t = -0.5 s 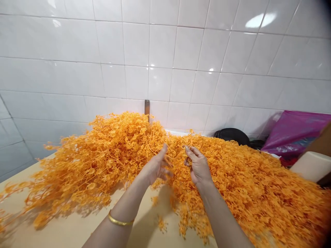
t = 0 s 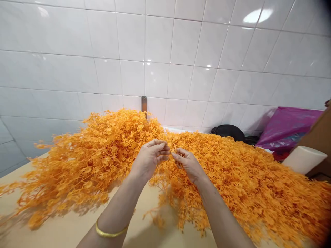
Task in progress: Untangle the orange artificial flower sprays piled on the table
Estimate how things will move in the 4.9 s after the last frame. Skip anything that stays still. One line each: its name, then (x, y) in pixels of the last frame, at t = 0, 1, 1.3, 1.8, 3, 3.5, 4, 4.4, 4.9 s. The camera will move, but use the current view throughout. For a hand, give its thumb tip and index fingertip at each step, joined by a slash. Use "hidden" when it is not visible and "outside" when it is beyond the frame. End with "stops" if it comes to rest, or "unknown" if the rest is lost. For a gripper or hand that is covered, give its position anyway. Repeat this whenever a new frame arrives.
orange artificial flower spray: (165, 183) (158, 184) (161, 186) (171, 190) (180, 191) (179, 190) (180, 190) (174, 185) (169, 185)
left hand: (167, 144)/(166, 144) (170, 152)/(166, 153) (173, 151)/(170, 157) (176, 154)/(171, 159) (183, 160)/(183, 165) (183, 158)/(184, 164) (177, 158)/(180, 162) (176, 155)/(178, 162) (170, 156)/(168, 155)
right hand: (173, 154)/(172, 155) (170, 159)/(173, 164) (176, 150)/(179, 160) (178, 149)/(182, 161) (185, 146)/(188, 153) (208, 144)/(213, 146) (180, 151)/(178, 155) (175, 153)/(179, 159) (171, 155)/(170, 161)

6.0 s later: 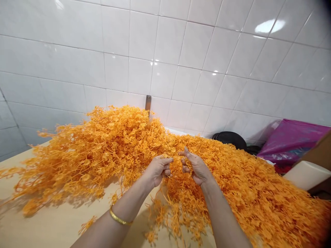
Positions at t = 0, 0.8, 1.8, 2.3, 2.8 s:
orange artificial flower spray: (173, 189) (175, 200) (179, 208) (178, 208) (181, 209)
left hand: (176, 158)/(167, 162) (174, 155)/(179, 160) (181, 167)/(181, 173) (184, 175)/(176, 177) (177, 163)/(177, 169)
right hand: (183, 151)/(181, 156) (196, 145)/(195, 152) (196, 145)/(195, 150) (172, 165)/(175, 171) (179, 147)/(179, 156)

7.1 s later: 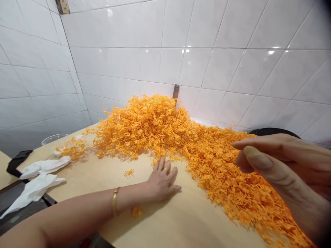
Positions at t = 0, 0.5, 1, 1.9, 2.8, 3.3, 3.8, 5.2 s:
tangled heap of orange flower sprays: (144, 127) (144, 127) (144, 127) (144, 127) (143, 128) (135, 129) (135, 129) (144, 127)
left hand: (181, 187)/(177, 168) (156, 186)/(149, 172) (167, 200)/(170, 181) (155, 122)/(157, 114) (152, 111)/(152, 115) (164, 139)/(164, 131) (177, 137)/(179, 128) (144, 93)/(145, 94)

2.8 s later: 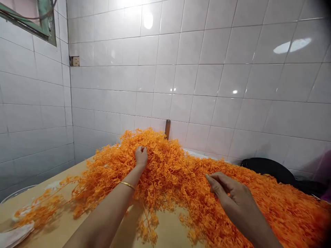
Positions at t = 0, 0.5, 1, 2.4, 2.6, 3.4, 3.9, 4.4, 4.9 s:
tangled heap of orange flower sprays: (137, 169) (128, 172) (128, 172) (138, 165) (135, 155) (134, 165) (127, 168) (145, 159) (137, 162)
left hand: (146, 147)/(146, 152) (160, 180)/(159, 170) (173, 178)/(175, 166) (138, 131)/(140, 130) (132, 103)/(133, 104) (159, 179)/(163, 170) (151, 188)/(156, 181) (125, 183)/(124, 185) (130, 160)/(132, 156)
right hand: (208, 181)/(211, 192) (186, 184)/(193, 196) (182, 159)/(182, 161) (149, 178)/(157, 157) (155, 175)/(159, 156) (154, 174)/(155, 179) (153, 156)/(156, 153) (178, 139)/(178, 142) (170, 144)/(171, 141)

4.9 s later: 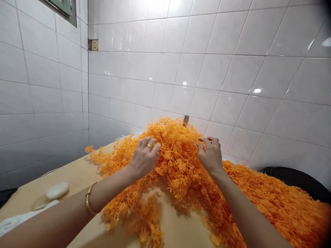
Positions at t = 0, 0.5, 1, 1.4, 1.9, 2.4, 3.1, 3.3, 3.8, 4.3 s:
tangled heap of orange flower sprays: (163, 158) (156, 157) (155, 164) (159, 153) (159, 157) (164, 163) stops
orange artificial flower spray: hidden hidden (181, 164) (206, 221) outside hidden outside outside outside outside
left hand: (156, 155)/(157, 151) (150, 144)/(151, 144) (188, 131)/(187, 137) (177, 151)/(176, 142) (179, 152)/(178, 139) outside unknown
right hand: (199, 143)/(198, 139) (177, 150)/(174, 142) (180, 153)/(178, 156) (204, 217)/(210, 223) outside unknown

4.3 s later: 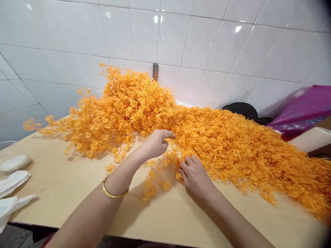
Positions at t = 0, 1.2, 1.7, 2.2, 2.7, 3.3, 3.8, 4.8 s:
orange artificial flower spray: (163, 167) (166, 144) (166, 138) (171, 141) (170, 140) (173, 141) (171, 143) (172, 140)
left hand: (164, 143)/(176, 140) (182, 122)/(179, 127) (176, 119)/(176, 120) (175, 116)/(173, 118) (179, 119)/(173, 125) (184, 120)/(185, 130) (176, 118)/(173, 124) (187, 122)/(186, 132)
right hand: (181, 167)/(183, 173) (187, 119)/(186, 123) (203, 101)/(201, 101) (182, 112)/(181, 114) (186, 109)/(186, 116) (198, 104)/(195, 110) (225, 100)/(227, 98) (200, 103)/(194, 114)

